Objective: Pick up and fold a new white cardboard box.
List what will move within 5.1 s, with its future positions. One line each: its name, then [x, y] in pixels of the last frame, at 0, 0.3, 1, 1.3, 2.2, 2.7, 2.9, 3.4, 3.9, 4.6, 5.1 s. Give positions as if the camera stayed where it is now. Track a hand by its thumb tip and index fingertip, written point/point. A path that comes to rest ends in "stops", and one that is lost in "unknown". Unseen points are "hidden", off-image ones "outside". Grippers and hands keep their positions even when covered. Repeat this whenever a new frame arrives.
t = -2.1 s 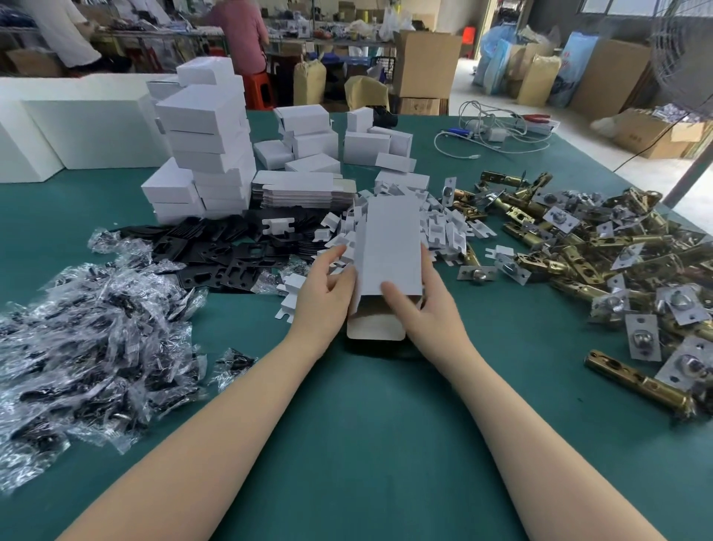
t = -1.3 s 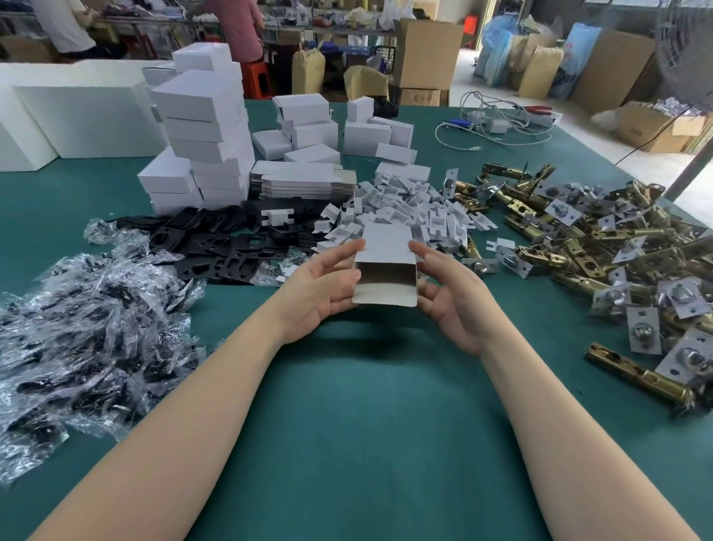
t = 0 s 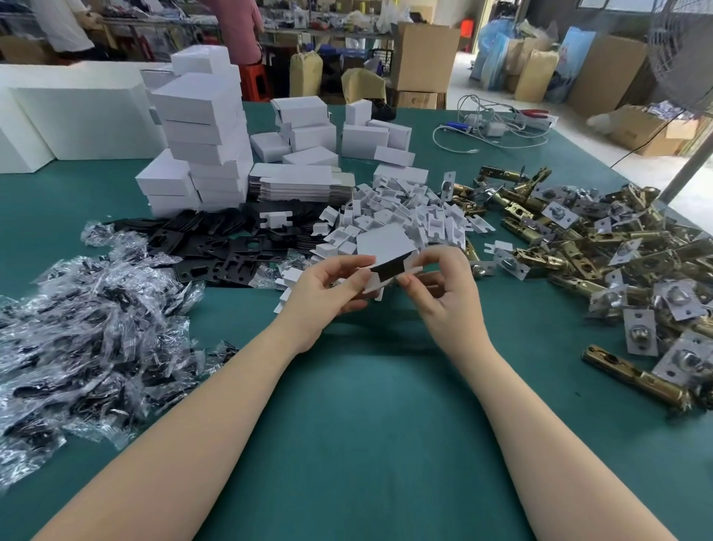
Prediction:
white cardboard box: [388, 254] [386, 258] [383, 241] [397, 227] [370, 276] [370, 275] [371, 274] [373, 268] [375, 264] [387, 275] [390, 266]
left hand: [369, 271]/[375, 260] [373, 266]/[381, 268] [381, 274]/[383, 259] [397, 300]/[380, 242] [382, 304]/[369, 239] [379, 308]/[370, 238] [376, 309]/[365, 237] [388, 295]/[362, 231] [392, 287]/[357, 226] [404, 298]/[389, 259] [390, 292]/[372, 263]
right hand: [398, 273]/[408, 261] [404, 262]/[408, 261] [393, 267]/[421, 252] [419, 258]/[441, 245] [411, 252]/[412, 230] [406, 259]/[408, 232] [397, 271]/[398, 230] [387, 276]/[397, 237] [387, 273]/[396, 228] [429, 257]/[408, 291] [492, 252]/[491, 250]

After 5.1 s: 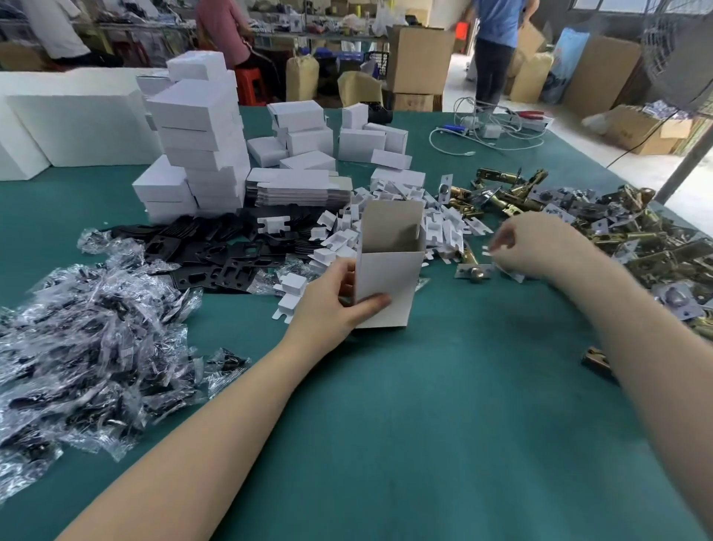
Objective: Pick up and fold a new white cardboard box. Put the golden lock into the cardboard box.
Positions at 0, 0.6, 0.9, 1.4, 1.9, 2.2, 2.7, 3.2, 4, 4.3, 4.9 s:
white cardboard box: [389, 271] [390, 272] [389, 271] [388, 276] [384, 276] [381, 272] [358, 260] [382, 268] stops
golden lock latch: [598, 361] [563, 337] [465, 232] [420, 176] hidden hidden hidden hidden hidden hidden hidden
small white plastic insert: hidden hidden hidden hidden hidden hidden [410, 270] hidden hidden [460, 173] [409, 234]
left hand: [389, 297]/[371, 268] [391, 299]/[372, 275] [390, 297]/[374, 271] [387, 295]/[376, 271] [384, 293]/[377, 269] [372, 291]/[368, 268] [350, 266]/[347, 254] [382, 282]/[366, 251] [378, 277]/[371, 256] stops
right hand: [491, 255]/[489, 253] [513, 310]/[512, 297] [482, 208]/[486, 213] [436, 129]/[435, 130] [386, 228]/[384, 223] [414, 277]/[409, 262] [416, 276]/[418, 273] [409, 283]/[403, 275] [401, 292]/[384, 271] [446, 181]/[474, 145] [413, 242]/[399, 214]

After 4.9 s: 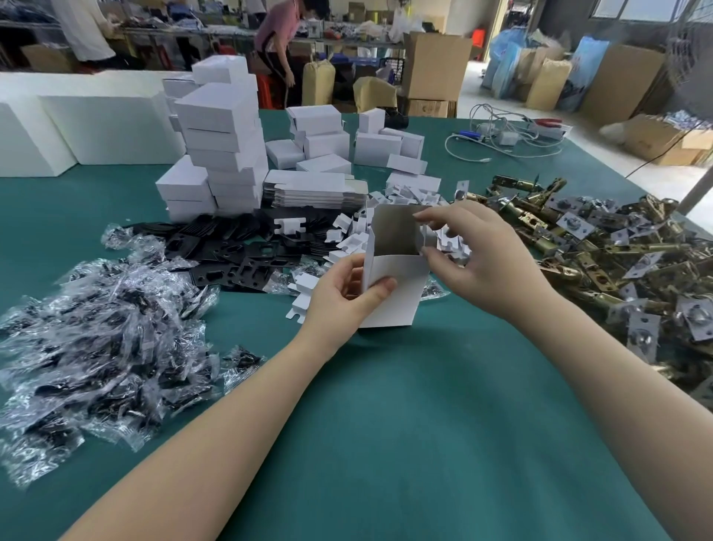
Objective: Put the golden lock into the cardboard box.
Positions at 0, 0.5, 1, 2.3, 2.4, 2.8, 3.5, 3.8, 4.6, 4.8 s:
white cardboard box: [396, 272] [394, 271] [394, 272] [380, 265] [382, 267] [393, 276] [393, 272] stops
small white plastic insert: [426, 238] [421, 232] [421, 234] [410, 223] [405, 224] hidden hidden hidden hidden hidden
left hand: [393, 281]/[384, 262] [389, 278]/[385, 259] [396, 289]/[384, 262] [374, 278]/[368, 256] [375, 283]/[368, 259] [387, 292]/[380, 265] [386, 260]/[379, 242] [267, 214]/[274, 211] [274, 248]/[232, 249] [274, 245]/[241, 241]
right hand: [429, 246]/[417, 218] [418, 237]/[413, 212] [417, 240]/[409, 220] [415, 224]/[416, 210] [410, 223]/[407, 207] [410, 226]/[394, 211] [389, 309]/[407, 261] [388, 312]/[397, 269] [388, 307]/[395, 279] [388, 304]/[396, 275]

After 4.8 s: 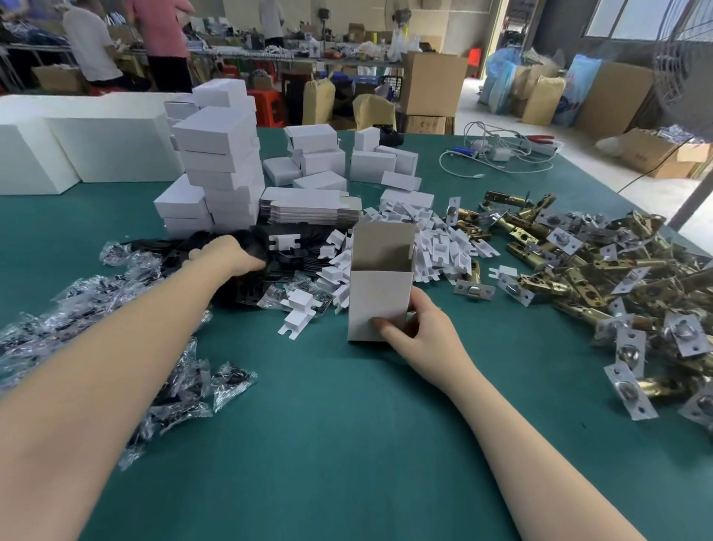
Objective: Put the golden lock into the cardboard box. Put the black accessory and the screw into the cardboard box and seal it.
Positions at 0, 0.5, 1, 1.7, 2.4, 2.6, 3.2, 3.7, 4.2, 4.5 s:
black strike plate: hidden [255, 222] [258, 242] [367, 189] hidden hidden hidden hidden hidden hidden
small clear bag of screws: hidden hidden hidden hidden hidden hidden hidden hidden [199, 208] [264, 220]
left hand: [269, 261]/[236, 257] [257, 231]/[254, 223] [253, 224]/[259, 229] [364, 183]/[374, 168] [394, 251]/[406, 252] [392, 248]/[407, 248] [377, 257]/[375, 267] [154, 267]/[141, 269] [194, 190]/[198, 193] [266, 225]/[275, 201]

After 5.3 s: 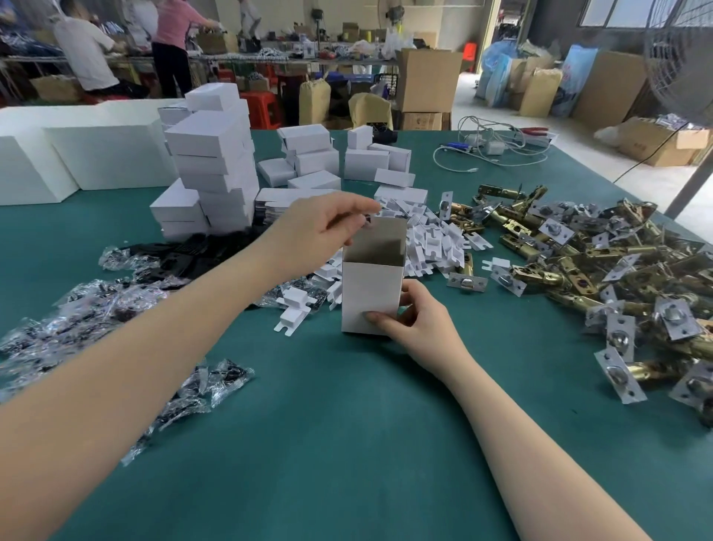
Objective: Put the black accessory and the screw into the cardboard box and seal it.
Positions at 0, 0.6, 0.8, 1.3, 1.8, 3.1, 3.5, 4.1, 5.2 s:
white cardboard box: [373, 281] [372, 290] [372, 290] [373, 282] [373, 284] [382, 282] [370, 289] [364, 300] [364, 302]
left hand: [356, 215]/[379, 204] [381, 246]/[403, 234] [382, 241]/[398, 244] [342, 231]/[361, 207] [361, 278]/[361, 261] [367, 293]/[360, 244] [349, 275]/[362, 270] [353, 285]/[359, 270] [353, 275]/[357, 267]
right hand: [369, 314]/[384, 291] [368, 312]/[383, 292] [368, 312]/[384, 292] [369, 315]/[381, 291] [372, 318]/[380, 285] [386, 292]/[402, 247] [389, 265]/[380, 253] [379, 286]/[389, 277] [382, 277]/[387, 275]

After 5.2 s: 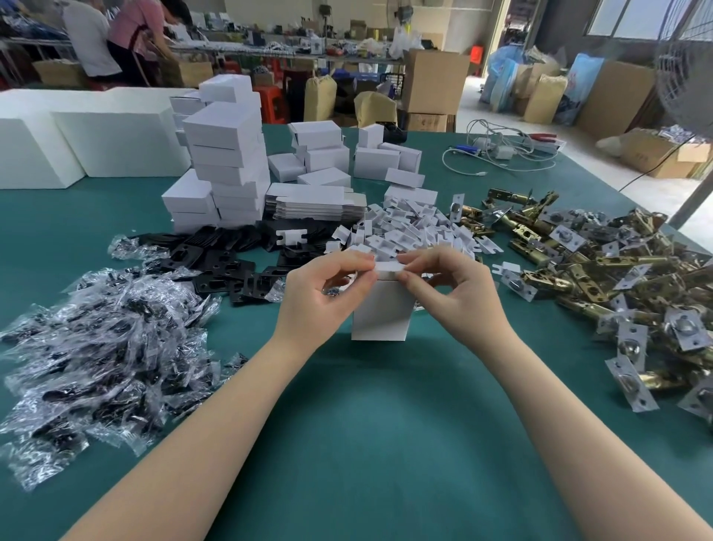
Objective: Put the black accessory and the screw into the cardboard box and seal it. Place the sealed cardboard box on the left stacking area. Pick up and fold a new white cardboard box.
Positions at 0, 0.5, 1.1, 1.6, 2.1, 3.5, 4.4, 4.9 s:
white cardboard box: [383, 301] [384, 300] [389, 298] [36, 59] [172, 172] [180, 176] stops
white cardboard box: [308, 192] [308, 192] [308, 192] [308, 192] [308, 192] [324, 191] [388, 254] [397, 255]
left hand: [371, 273]/[376, 265] [379, 268]/[384, 257] [371, 328]/[369, 294] [41, 79]/[73, 94] [154, 163]/[144, 171] [283, 200]/[295, 202] [375, 282]/[363, 252] [375, 293]/[378, 243]
right hand: [399, 276]/[406, 274] [405, 280]/[405, 267] [393, 317]/[409, 270] [402, 303]/[406, 280] [399, 310]/[400, 288] [396, 312]/[393, 303] [399, 302]/[423, 264] [418, 294]/[428, 256]

